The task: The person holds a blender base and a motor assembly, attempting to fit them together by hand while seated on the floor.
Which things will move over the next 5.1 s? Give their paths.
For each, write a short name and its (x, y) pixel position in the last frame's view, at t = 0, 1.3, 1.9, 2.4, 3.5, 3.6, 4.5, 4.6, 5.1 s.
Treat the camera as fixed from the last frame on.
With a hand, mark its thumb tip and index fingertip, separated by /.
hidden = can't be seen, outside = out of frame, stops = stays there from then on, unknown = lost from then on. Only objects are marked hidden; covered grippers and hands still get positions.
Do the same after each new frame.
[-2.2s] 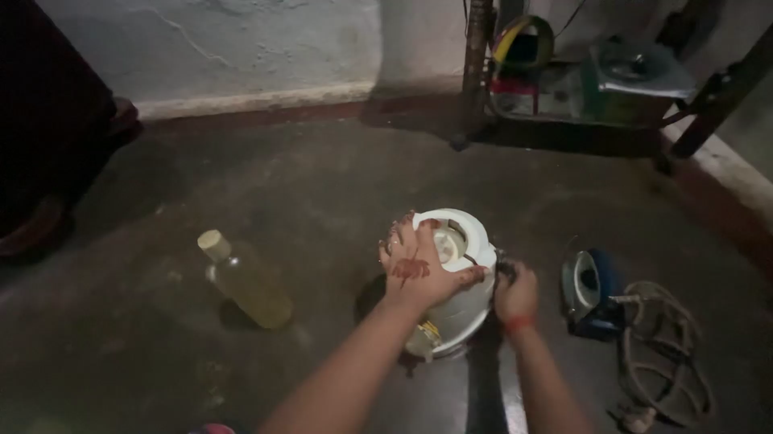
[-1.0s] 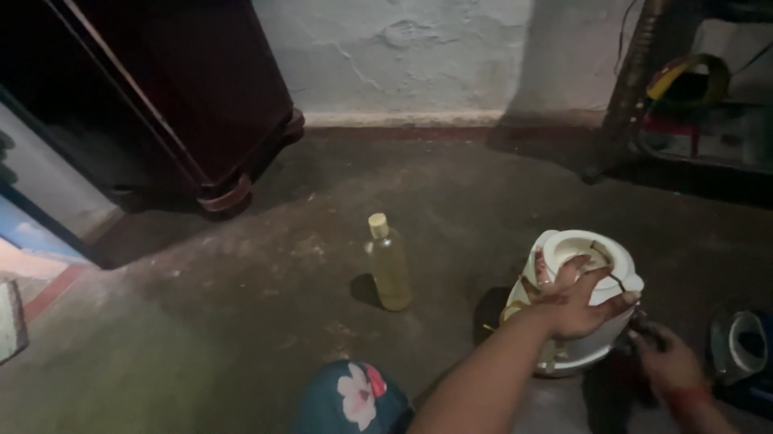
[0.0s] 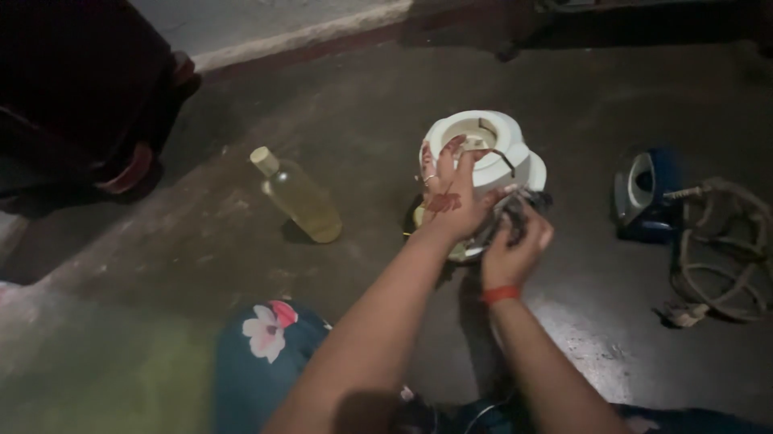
white blender base: (479, 178) (468, 164) (463, 167) (467, 170) (468, 175) (468, 182) (458, 181) (457, 179) (446, 175)
dark and red cloth rag: (515, 212) (539, 166) (518, 181) (518, 225) (519, 205) (528, 207) (578, 213) (570, 216) (538, 215)
left hand: (509, 193)/(483, 151) (498, 169)/(479, 148) (493, 171)/(477, 146) (489, 173)/(473, 145) (480, 180)/(476, 139) (479, 184)/(476, 138) (490, 168)/(472, 146) (491, 171)/(473, 146) (497, 120)/(458, 95)
right hand: (506, 221)/(520, 208) (544, 167)/(550, 153) (505, 186)/(517, 170) (510, 226)/(520, 219) (538, 190)/(541, 180) (548, 186)/(553, 175) (606, 194)/(607, 178) (596, 187)/(599, 172) (545, 197)/(549, 186)

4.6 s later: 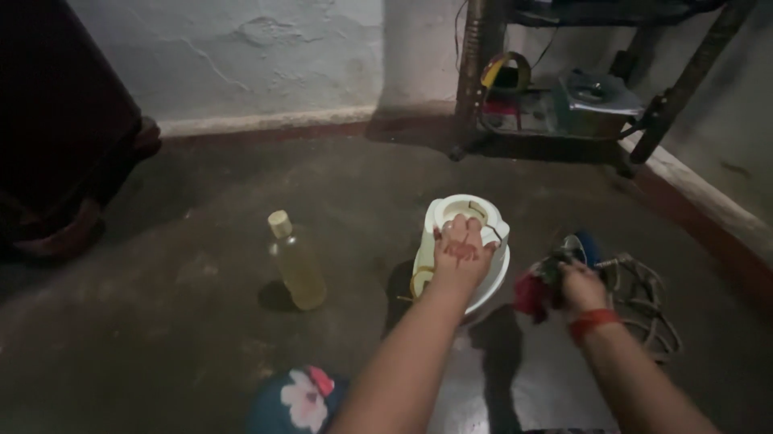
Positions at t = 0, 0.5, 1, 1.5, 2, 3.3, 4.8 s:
dark and red cloth rag: (543, 285) (508, 287) (509, 265) (502, 294) (508, 248) (513, 255) (507, 269)
left hand: (495, 246)/(477, 226) (499, 207)/(465, 187) (503, 227)/(467, 194) (494, 226)/(481, 199) stops
right hand: (561, 261)/(559, 250) (513, 271)/(514, 262) (507, 252)/(506, 245) (513, 278)/(513, 271) (508, 252)/(507, 241) (511, 248)/(513, 240) (507, 274)/(507, 263)

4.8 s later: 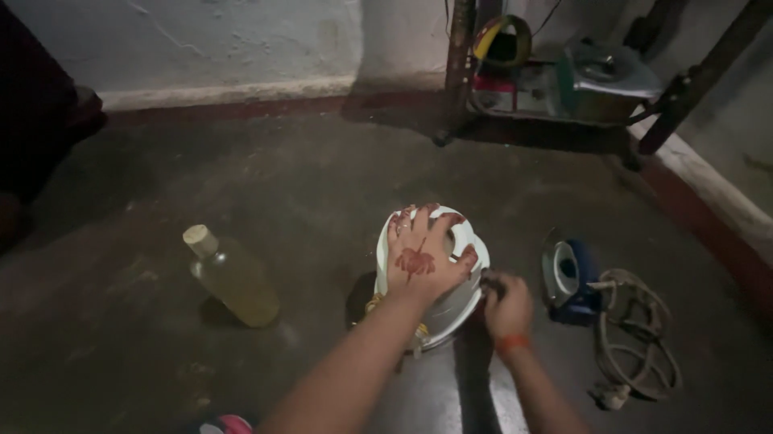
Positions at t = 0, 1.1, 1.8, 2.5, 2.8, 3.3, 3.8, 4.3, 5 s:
white blender base: (432, 275) (440, 280) (443, 274) (452, 284) (445, 277) (436, 277) (432, 273) stops
dark and red cloth rag: (490, 285) (482, 322) (495, 283) (490, 299) (488, 309) (512, 297) (484, 304) (484, 278) (479, 261)
left hand: (469, 251)/(459, 219) (479, 253)/(465, 219) (484, 285)/(456, 225) (426, 307)/(442, 258) (476, 241)/(424, 207) (471, 241)/(429, 202) (469, 242)/(430, 205) (470, 240)/(432, 201) (463, 233)/(436, 209)
right hand: (490, 290)/(492, 277) (475, 328)/(485, 318) (492, 287)/(506, 266) (483, 314)/(497, 300) (485, 319)/(500, 308) (513, 290)/(520, 293) (488, 301)/(498, 294) (478, 281)/(486, 269) (471, 273)/(474, 256)

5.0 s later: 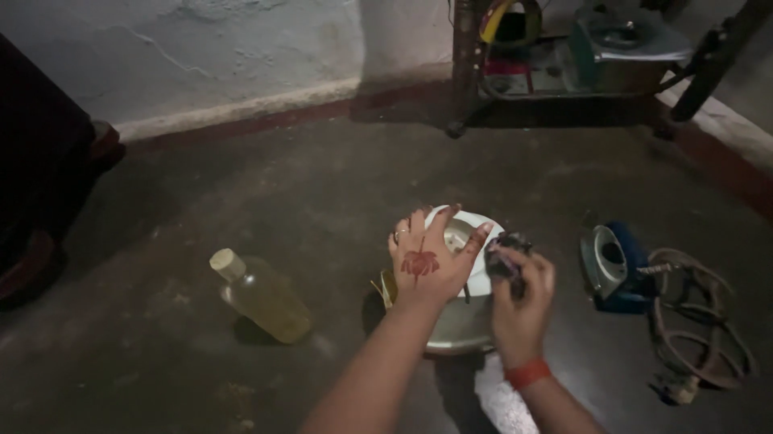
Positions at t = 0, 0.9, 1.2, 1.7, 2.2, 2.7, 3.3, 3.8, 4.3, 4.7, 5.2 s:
dark and red cloth rag: (507, 259) (511, 300) (510, 244) (515, 248) (517, 253) (502, 215) (481, 313) (500, 279) (528, 243) (509, 297) (535, 243)
left hand: (488, 232)/(455, 207) (474, 229)/(452, 208) (477, 225)/(449, 206) (471, 221)/(448, 207) (473, 221)/(446, 209) (472, 216)/(449, 207) (473, 236)/(451, 211) (457, 232)/(448, 206) (463, 239)/(452, 212) (464, 237)/(452, 207) (460, 233)/(449, 205)
right hand: (499, 273)/(501, 255) (515, 300)/(519, 286) (514, 237)/(508, 219) (517, 246)/(516, 230) (517, 243)/(515, 229) (502, 216)/(495, 198) (477, 337)/(473, 308) (509, 279)/(510, 266) (529, 229)/(528, 217) (518, 300)/(523, 283) (536, 232)/(534, 220)

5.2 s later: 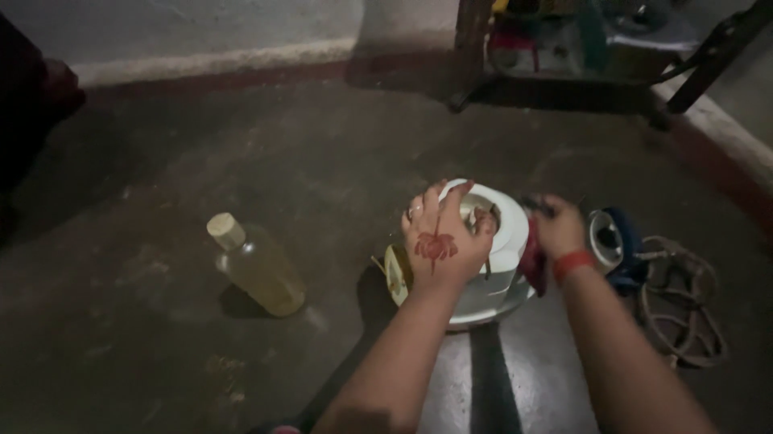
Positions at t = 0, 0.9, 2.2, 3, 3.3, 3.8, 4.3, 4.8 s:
dark and red cloth rag: (536, 227) (545, 261) (545, 282) (541, 287) (548, 272) (516, 319) (547, 276) (530, 306)
right hand: (539, 216)/(537, 203) (547, 249)/(548, 242) (546, 276)/(557, 270) (545, 283)/(554, 273) (549, 264)/(556, 257) (516, 318)/(526, 308) (546, 264)/(556, 262) (534, 301)/(538, 297)

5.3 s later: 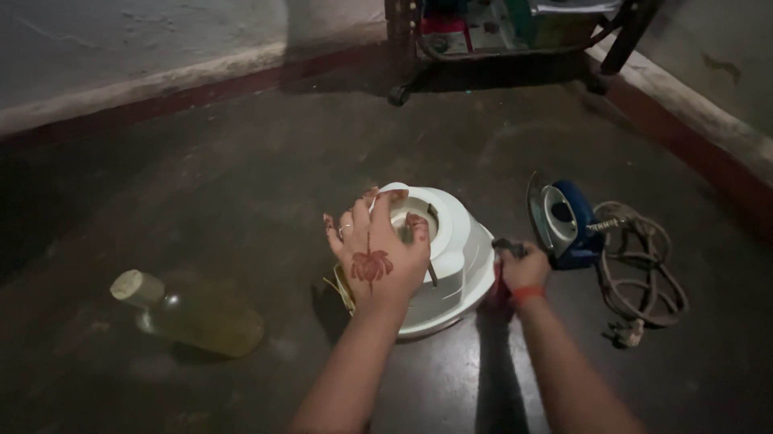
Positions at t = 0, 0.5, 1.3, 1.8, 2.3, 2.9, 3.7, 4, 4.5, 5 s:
dark and red cloth rag: (505, 260) (481, 312) (500, 293) (472, 296) (472, 287) (476, 225) (477, 202) (484, 226) (461, 297) (481, 250)
left hand: (415, 222)/(399, 195) (411, 221)/(394, 196) (413, 217)/(395, 192) (409, 220)/(390, 193) (408, 222)/(388, 194) (415, 218)/(389, 188) (417, 216)/(398, 187) (427, 219)/(400, 188) (449, 219)/(393, 187) (448, 221)/(393, 185)
right hand: (504, 251)/(515, 246) (488, 299)/(487, 309) (501, 282)/(504, 284) (475, 290)/(481, 283) (470, 282)/(476, 273) (472, 226)/(476, 212) (473, 207)/(469, 186) (482, 231)/(484, 216) (457, 303)/(463, 285) (478, 244)/(491, 241)

